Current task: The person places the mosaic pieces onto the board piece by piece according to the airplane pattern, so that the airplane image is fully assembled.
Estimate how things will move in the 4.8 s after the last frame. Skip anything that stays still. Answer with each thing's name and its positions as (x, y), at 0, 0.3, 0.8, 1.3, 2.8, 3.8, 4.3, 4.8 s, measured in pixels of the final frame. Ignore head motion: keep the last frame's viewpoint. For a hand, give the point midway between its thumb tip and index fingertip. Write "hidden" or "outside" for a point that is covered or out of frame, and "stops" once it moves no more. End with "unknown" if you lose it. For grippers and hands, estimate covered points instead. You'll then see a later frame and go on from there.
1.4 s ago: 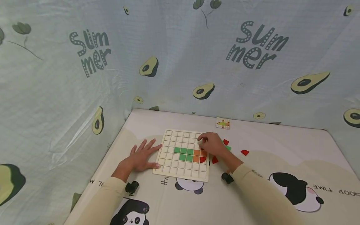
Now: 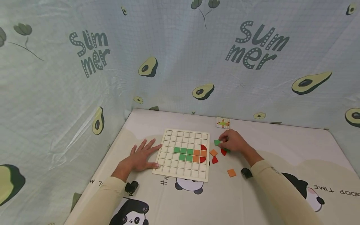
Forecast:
green square tile: (217, 142) (215, 142) (210, 145) (204, 147) (180, 154) (175, 156) stops
right hand: (217, 143) (215, 143) (209, 145) (203, 148) (180, 156) (175, 157) (190, 150) (224, 148)

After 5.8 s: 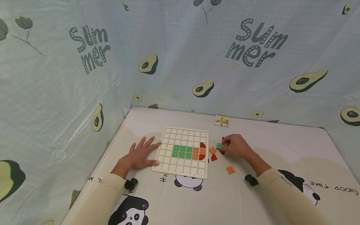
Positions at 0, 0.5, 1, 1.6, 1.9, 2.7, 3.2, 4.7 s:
green square tile: (219, 146) (210, 146) (199, 148) (183, 150) (176, 150) (168, 152) stops
right hand: (219, 147) (209, 148) (198, 150) (183, 152) (175, 152) (169, 153) (175, 148) (221, 150)

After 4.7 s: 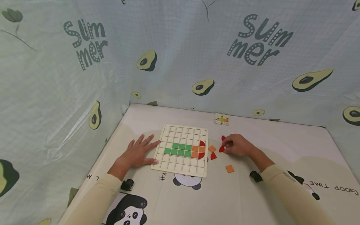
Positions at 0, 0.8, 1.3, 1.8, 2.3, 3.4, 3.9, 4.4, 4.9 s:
red quarter-circle tile: (222, 149) (207, 145) (196, 144) (186, 145) (179, 145) (169, 145) stops
right hand: (220, 149) (205, 147) (195, 146) (186, 146) (178, 146) (169, 145) (171, 144) (202, 150) (211, 156)

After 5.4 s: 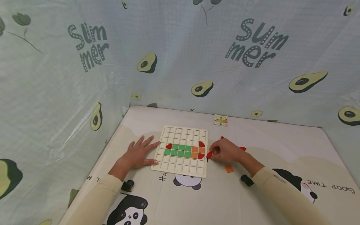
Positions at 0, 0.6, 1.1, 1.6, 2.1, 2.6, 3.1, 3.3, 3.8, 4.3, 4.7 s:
red quarter-circle tile: (209, 155) (196, 151) (185, 150) (174, 150) (165, 150) (161, 151) stops
right hand: (209, 156) (196, 153) (185, 152) (174, 151) (165, 151) (160, 152) (166, 150) (179, 147) (210, 148) (211, 149) (207, 146)

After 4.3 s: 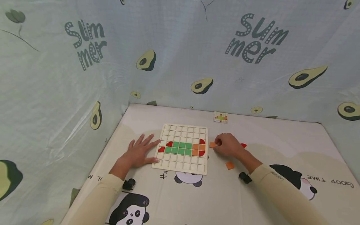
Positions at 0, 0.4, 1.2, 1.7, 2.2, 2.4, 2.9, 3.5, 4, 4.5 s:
orange square tile: (212, 145) (208, 142) (193, 140) (186, 139) (183, 139) stops
red quarter-circle tile: (223, 136) (223, 136) (223, 136) (223, 136) (223, 136) (223, 136) (223, 136) (223, 136) (221, 136) (214, 135)
right hand: (212, 146) (207, 144) (193, 142) (185, 140) (182, 140) (183, 139) (213, 133) (221, 136) (219, 137) (213, 136)

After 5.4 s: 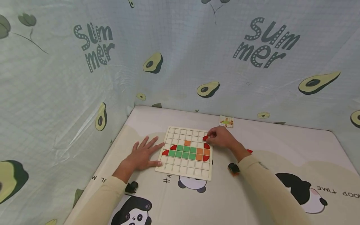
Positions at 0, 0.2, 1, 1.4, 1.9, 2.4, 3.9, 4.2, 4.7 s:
red quarter-circle tile: (205, 138) (202, 138) (193, 138) (189, 138) stops
orange square tile: (235, 174) (235, 174) (235, 174) (235, 174) (235, 174) (235, 174) (208, 167) (197, 165) (186, 163)
right hand: (205, 139) (202, 139) (193, 139) (189, 138) (191, 137) (223, 162) (206, 168) (196, 167) (185, 165)

